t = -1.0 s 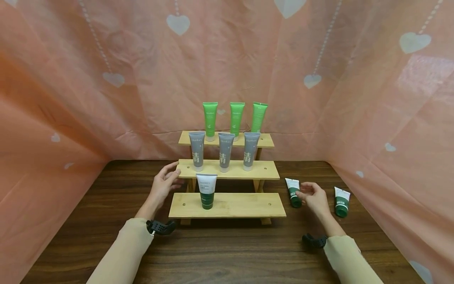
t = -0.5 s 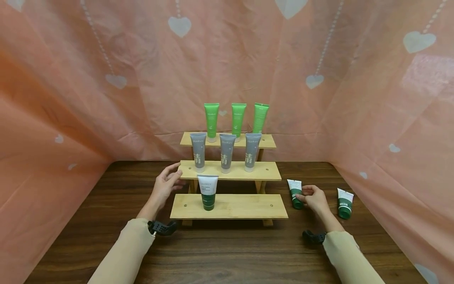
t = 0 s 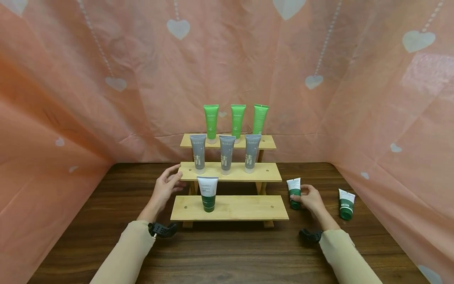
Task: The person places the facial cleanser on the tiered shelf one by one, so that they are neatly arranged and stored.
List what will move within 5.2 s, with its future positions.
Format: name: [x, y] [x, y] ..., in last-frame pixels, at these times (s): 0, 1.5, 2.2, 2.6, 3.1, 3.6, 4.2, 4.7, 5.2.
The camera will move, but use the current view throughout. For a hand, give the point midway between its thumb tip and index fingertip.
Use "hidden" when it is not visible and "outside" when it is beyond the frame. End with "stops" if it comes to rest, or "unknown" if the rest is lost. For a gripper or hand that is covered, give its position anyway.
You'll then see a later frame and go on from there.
white and dark green cleanser tube: [294, 194] [305, 186] [306, 183] [293, 184] [272, 187] [254, 190] [239, 192] stops
right hand: [300, 192] [310, 190] [311, 186] [298, 186] [278, 189] [261, 191] [247, 192] [245, 194] [247, 197]

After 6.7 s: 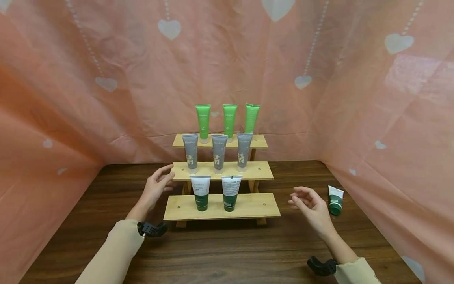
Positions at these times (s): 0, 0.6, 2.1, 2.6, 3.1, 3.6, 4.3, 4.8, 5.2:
white and dark green cleanser tube: [336, 200] [336, 200] [336, 200] [336, 201] [332, 203] [328, 204] [326, 199] [317, 196] [312, 193]
right hand: [298, 194] [316, 198] [350, 196] [348, 200] [341, 201] [334, 201] [332, 198] [323, 195] [318, 193]

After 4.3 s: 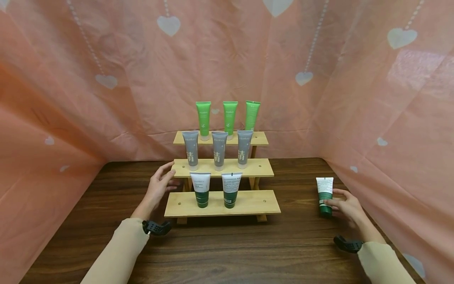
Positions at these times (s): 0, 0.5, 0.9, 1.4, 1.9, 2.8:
white and dark green cleanser tube: [326, 196] [317, 193] [312, 190] [304, 188] [292, 185] [262, 188]
right hand: [332, 195] [324, 193] [318, 191] [310, 189] [298, 185] [270, 186]

